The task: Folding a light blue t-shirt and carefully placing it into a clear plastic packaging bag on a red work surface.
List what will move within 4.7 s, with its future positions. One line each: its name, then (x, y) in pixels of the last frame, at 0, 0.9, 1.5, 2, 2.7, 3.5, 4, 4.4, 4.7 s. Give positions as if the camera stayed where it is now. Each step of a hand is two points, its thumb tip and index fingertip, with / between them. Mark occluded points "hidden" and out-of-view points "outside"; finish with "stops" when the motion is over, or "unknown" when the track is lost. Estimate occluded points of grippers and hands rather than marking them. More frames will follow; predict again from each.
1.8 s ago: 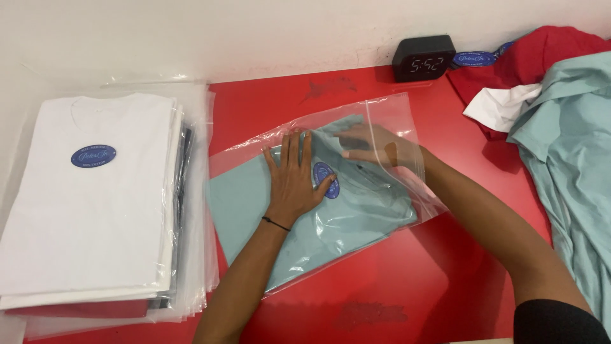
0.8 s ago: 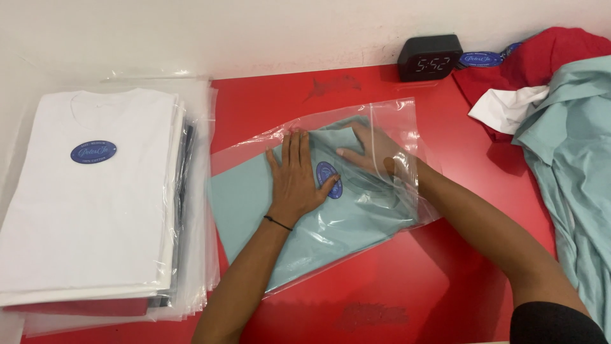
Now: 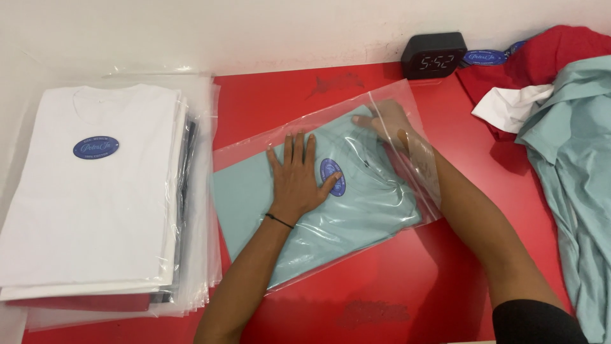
right hand: (354, 119)/(360, 117) (370, 136)/(383, 131) (357, 142)/(363, 137) (342, 136)/(353, 129) (367, 113)/(366, 105) (347, 132)/(352, 120) (353, 130)/(354, 112) (347, 140)/(344, 122) (351, 150)/(336, 131)

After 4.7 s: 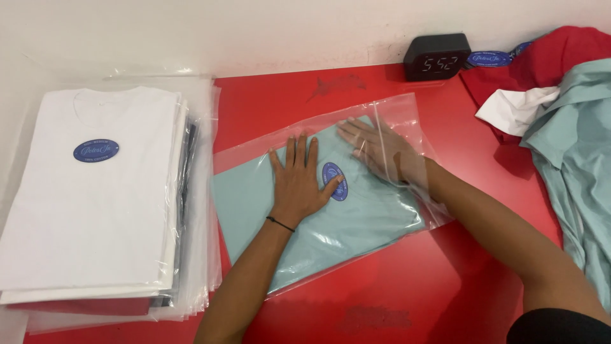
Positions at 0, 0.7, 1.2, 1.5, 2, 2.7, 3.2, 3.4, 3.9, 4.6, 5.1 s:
folded light blue t-shirt: (315, 198) (314, 198) (311, 184) (304, 166) (302, 167) (301, 161) (301, 162) (302, 162) (301, 166) (328, 173) (323, 169)
clear plastic zip bag: (332, 189) (332, 188) (331, 174) (327, 159) (324, 160) (324, 159) (324, 160) (325, 159) (325, 161) (354, 173) (350, 169)
blue oval brand tag: (335, 182) (335, 182) (331, 168) (326, 152) (325, 151) (324, 142) (325, 142) (325, 142) (326, 148) (356, 163) (353, 158)
left hand: (341, 177)/(315, 140) (340, 178)/(315, 140) (335, 165)/(311, 127) (337, 150)/(321, 104) (359, 204)/(339, 154) (357, 205)/(347, 160) (356, 205)/(348, 161) (356, 205)/(348, 160) (359, 206)/(349, 160) (366, 213)/(368, 179) (364, 214)/(359, 174)
right hand: (352, 152)/(337, 132) (373, 146)/(363, 117) (393, 164)/(390, 154) (396, 182)/(394, 178) (370, 179)/(358, 143) (382, 194)/(363, 143) (400, 205)/(371, 140) (396, 183)/(374, 135) (393, 208)/(364, 144) (403, 207)/(403, 162) (384, 192)/(376, 149)

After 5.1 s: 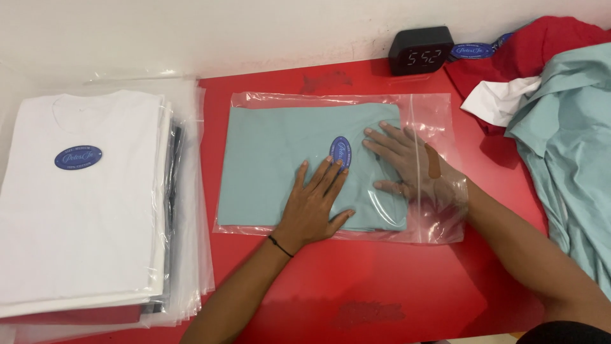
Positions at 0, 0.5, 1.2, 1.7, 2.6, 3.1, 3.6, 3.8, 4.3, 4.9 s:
folded light blue t-shirt: (312, 167) (313, 168) (314, 168) (314, 168) (314, 168) (314, 168) (314, 167) (315, 169) (330, 168) (342, 169)
clear plastic zip bag: (339, 166) (339, 167) (341, 168) (340, 167) (340, 166) (340, 166) (340, 167) (341, 168) (358, 177) (366, 182)
blue oval brand tag: (341, 154) (341, 154) (341, 154) (341, 154) (341, 154) (341, 154) (341, 154) (341, 154) (360, 168) (364, 171)
left hand: (355, 211)/(348, 171) (354, 211)/(348, 170) (354, 211)/(348, 170) (354, 211)/(348, 169) (354, 210)/(346, 169) (354, 210)/(346, 169) (354, 210)/(346, 168) (353, 212)/(347, 170) (342, 197)/(334, 157) (319, 179)/(294, 142)
right hand: (374, 188)/(364, 146) (382, 213)/(374, 139) (385, 192)/(405, 134) (383, 191)/(388, 124) (379, 191)/(385, 126) (399, 219)/(396, 141) (399, 235)/(385, 156) (395, 199)/(377, 166) (384, 181)/(377, 154) (351, 161)/(353, 129)

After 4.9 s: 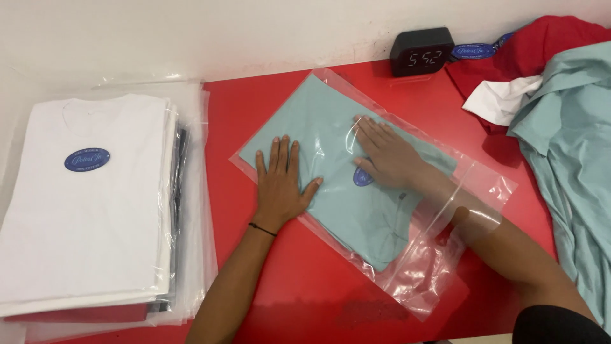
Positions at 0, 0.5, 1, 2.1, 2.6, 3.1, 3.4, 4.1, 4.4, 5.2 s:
left hand: (322, 178)/(297, 143) (323, 179)/(302, 143) (324, 179)/(302, 143) (324, 179)/(303, 144) (324, 179)/(303, 144) (325, 179)/(303, 143) (324, 178)/(303, 142) (325, 180)/(311, 145) (325, 180)/(311, 144) unknown
right hand: (353, 161)/(355, 129) (350, 157)/(352, 126) (356, 175)/(347, 143) (349, 188)/(333, 157) (369, 184)/(363, 149) (374, 171)/(361, 157) (359, 246)/(341, 199) (354, 258)/(332, 214) (382, 222)/(393, 172) (397, 187)/(421, 149)

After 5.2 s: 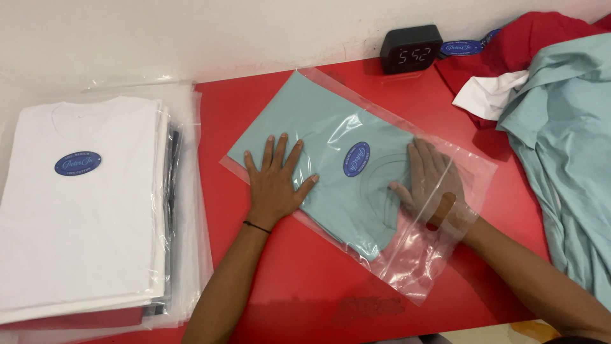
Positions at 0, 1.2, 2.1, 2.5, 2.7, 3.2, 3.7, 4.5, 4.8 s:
folded light blue t-shirt: (334, 164) (330, 162) (301, 177) (300, 177) (300, 177) (300, 175) (299, 175) (302, 178) (333, 194)
clear plastic zip bag: (356, 175) (353, 172) (326, 172) (327, 172) (327, 171) (325, 171) (326, 170) (323, 166) (337, 181)
blue oval brand tag: (356, 160) (356, 160) (321, 160) (321, 159) (321, 159) (321, 159) (321, 159) (321, 152) (324, 160)
right hand: (390, 183)/(413, 145) (363, 214)/(389, 162) (373, 196)/(372, 137) (366, 169)/(364, 125) (359, 150)/(359, 116) (348, 145)/(347, 113) (386, 229)/(366, 148) (354, 229)/(344, 194) (361, 196)/(365, 164)

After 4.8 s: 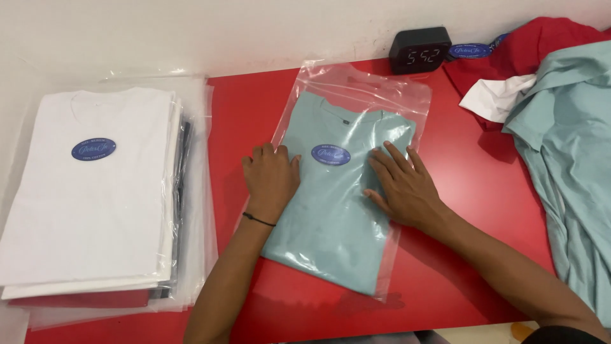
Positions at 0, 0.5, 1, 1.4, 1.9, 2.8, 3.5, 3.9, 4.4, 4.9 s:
folded light blue t-shirt: (338, 189) (353, 200) stops
blue oval brand tag: (330, 155) (336, 167) stops
left hand: (296, 159)/(281, 159) (308, 160)/(296, 149) (329, 126)/(318, 97) (327, 127)/(307, 107) (326, 127)/(303, 109) (317, 123)/(285, 109) (316, 125)/(288, 107) (316, 125)/(296, 106) (315, 122)/(305, 104) (315, 123)/(314, 102)
right hand: (365, 191)/(371, 161) (370, 181)/(369, 155) (354, 139)/(359, 113) (339, 137)/(347, 112) stops

